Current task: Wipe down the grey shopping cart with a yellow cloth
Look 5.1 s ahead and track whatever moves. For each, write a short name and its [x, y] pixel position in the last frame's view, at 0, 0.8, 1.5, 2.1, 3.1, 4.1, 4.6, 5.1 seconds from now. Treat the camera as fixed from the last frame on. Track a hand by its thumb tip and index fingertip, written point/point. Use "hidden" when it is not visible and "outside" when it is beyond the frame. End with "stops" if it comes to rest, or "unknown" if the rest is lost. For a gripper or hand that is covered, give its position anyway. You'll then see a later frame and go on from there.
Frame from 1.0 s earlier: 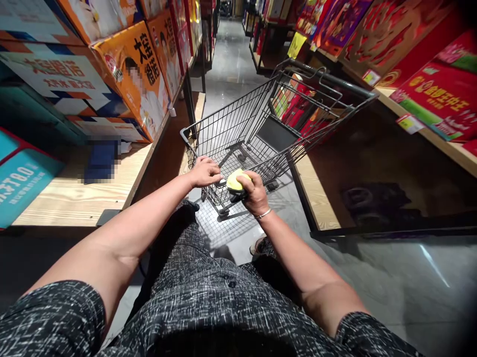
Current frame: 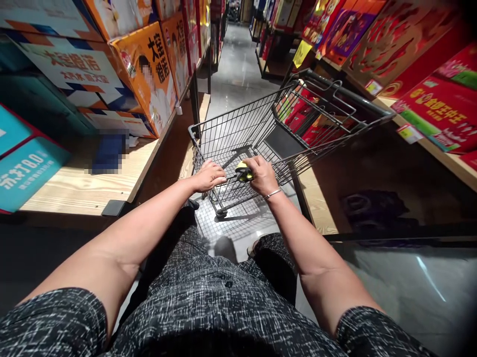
grey wire shopping cart: [270, 139] [275, 145] [279, 156] [282, 155] [281, 154] [284, 152] stops
yellow cloth with black grip: [244, 171] [238, 171] [227, 201] [243, 190] [242, 197] [253, 162] [292, 172] [242, 197]
left hand: [226, 180]/[225, 182] [220, 171]/[220, 174] [221, 169]/[219, 174] [233, 175]/[237, 170] [225, 159]/[219, 166] [241, 165]/[244, 155] [246, 157]/[242, 165] [245, 157]/[238, 164]
right hand: [254, 173]/[243, 162] [239, 176]/[232, 170] [228, 205]/[221, 204] [244, 196]/[237, 193] [244, 200]/[238, 197] [257, 167]/[250, 160] [291, 177]/[289, 171] [245, 199]/[238, 195]

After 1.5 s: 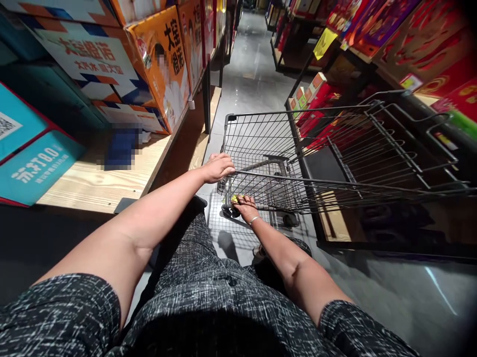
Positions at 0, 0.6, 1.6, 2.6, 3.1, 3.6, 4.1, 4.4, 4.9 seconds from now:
yellow cloth with black grip: [236, 201] [255, 192] [252, 198] [269, 163] [312, 177] [252, 198] [309, 173] [282, 167] [309, 177]
left hand: [234, 170]/[231, 174] [247, 177]/[251, 171] [239, 159]/[231, 166] [256, 167]/[259, 156] [262, 158]/[256, 166] [260, 158]/[252, 165] [270, 173]/[278, 162] [264, 174]/[272, 163] [275, 168]/[280, 161]
right hand: [237, 206]/[230, 204] [256, 198]/[248, 194] [254, 201]/[248, 199] [273, 169]/[265, 161] [310, 182]/[308, 175] [255, 201]/[248, 196] [305, 177]/[304, 165] [283, 173]/[279, 164] [305, 184]/[304, 175]

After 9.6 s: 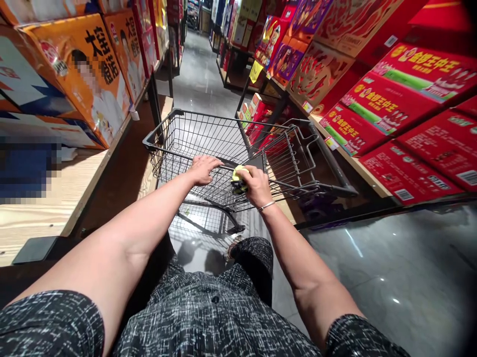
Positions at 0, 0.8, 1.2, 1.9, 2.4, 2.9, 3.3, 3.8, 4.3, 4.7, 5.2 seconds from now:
grey wire shopping cart: [240, 159] [232, 155] [213, 154] [202, 151] [204, 151] [201, 149] [194, 145] [189, 143] [189, 142] [198, 145] [205, 145]
yellow cloth with black grip: [239, 178] [316, 187] [272, 190] [248, 209] [282, 180] [212, 186] [243, 132] [265, 137] [282, 141] [270, 153] [203, 170]
left hand: [209, 177]/[223, 166] [200, 171]/[206, 148] [232, 194]/[246, 176] [219, 177]/[219, 179] [210, 173]/[213, 176] [196, 162]/[207, 169] [210, 169]/[205, 173] [207, 172]/[202, 173] [198, 172]/[194, 175] [197, 171]/[195, 174] [191, 169]/[190, 172]
right hand: [251, 183]/[239, 172] [323, 197]/[317, 177] [279, 204]/[262, 190] [256, 218]/[238, 219] [280, 190]/[276, 177] [214, 195]/[197, 179] [247, 144]/[239, 131] unknown

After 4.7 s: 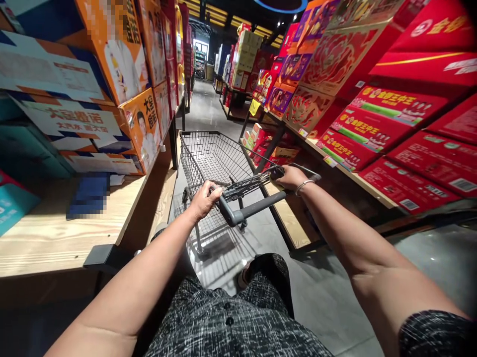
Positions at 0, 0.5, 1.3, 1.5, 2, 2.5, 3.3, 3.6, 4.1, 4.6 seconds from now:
grey wire shopping cart: [221, 169] [226, 168] [230, 168] [232, 170] [236, 170] [236, 169] [234, 169] [234, 169] [232, 166] [238, 167]
yellow cloth with black grip: [277, 173] [225, 187] [303, 172] [292, 190] [288, 187] [235, 212] [298, 179] [241, 187] [229, 189] hidden
left hand: [221, 189]/[218, 191] [216, 187]/[213, 190] [216, 186]/[216, 188] [216, 186]/[215, 188] [218, 187]/[218, 188] [216, 188]/[217, 186] [197, 181]/[201, 171] [195, 174]/[194, 164] [187, 167]/[187, 156] [240, 193]/[234, 178]
right hand: [274, 182]/[277, 176] [227, 197]/[229, 190] [296, 176]/[302, 163] [297, 197]/[298, 181] [274, 198]/[286, 185] [240, 218]/[230, 210] [303, 185]/[295, 174] [243, 194]/[235, 182] [231, 198]/[222, 195] unknown

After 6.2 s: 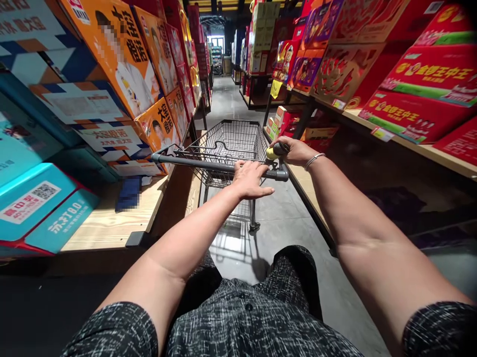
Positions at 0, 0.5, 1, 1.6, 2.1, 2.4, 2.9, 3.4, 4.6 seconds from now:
grey wire shopping cart: [230, 154] [238, 152] [241, 153] [243, 162] [258, 166] [263, 167] [273, 167] [275, 169] [248, 183]
yellow cloth with black grip: [276, 151] [297, 177] [280, 158] [276, 167] [264, 169] [239, 172] [276, 177] [243, 175] [218, 175]
left hand: [274, 189]/[269, 172] [270, 191]/[266, 174] [271, 199]/[268, 181] [256, 189]/[250, 185] [234, 180]/[244, 176] [231, 172]/[236, 165] [225, 174]/[227, 173] [232, 176]/[231, 167] [193, 164]/[190, 172]
right hand: [274, 156]/[270, 148] [288, 186]/[301, 172] [278, 164]/[274, 155] [273, 174]/[271, 165] [267, 179]/[261, 163] [242, 179]/[234, 167] [283, 185]/[272, 173] [247, 180]/[237, 170] [222, 181]/[212, 173]

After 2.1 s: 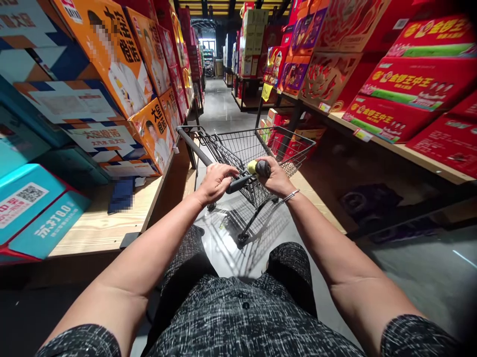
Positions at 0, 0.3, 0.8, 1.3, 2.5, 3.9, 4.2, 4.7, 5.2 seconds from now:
grey wire shopping cart: [252, 165] [256, 165] [266, 166] [268, 168] [243, 182] [254, 196] [252, 194] [257, 192] [256, 187]
yellow cloth with black grip: [257, 168] [234, 171] [269, 175] [237, 174] [214, 174] [227, 179] [223, 147] [226, 174] [239, 134]
left hand: [229, 178]/[238, 175] [227, 171]/[230, 164] [220, 173]/[222, 172] [226, 175]/[226, 166] [188, 164]/[185, 172] [192, 147]/[191, 147] [198, 144]/[197, 145] [211, 145]/[206, 130] [223, 158]/[217, 148]
right hand: [260, 177]/[254, 162] [237, 178]/[229, 166] [276, 183]/[265, 171] [241, 179]/[231, 169] [217, 180]/[207, 172] [231, 189]/[223, 177] [226, 152]/[219, 141] [228, 178]/[223, 177] [236, 143]/[235, 132]

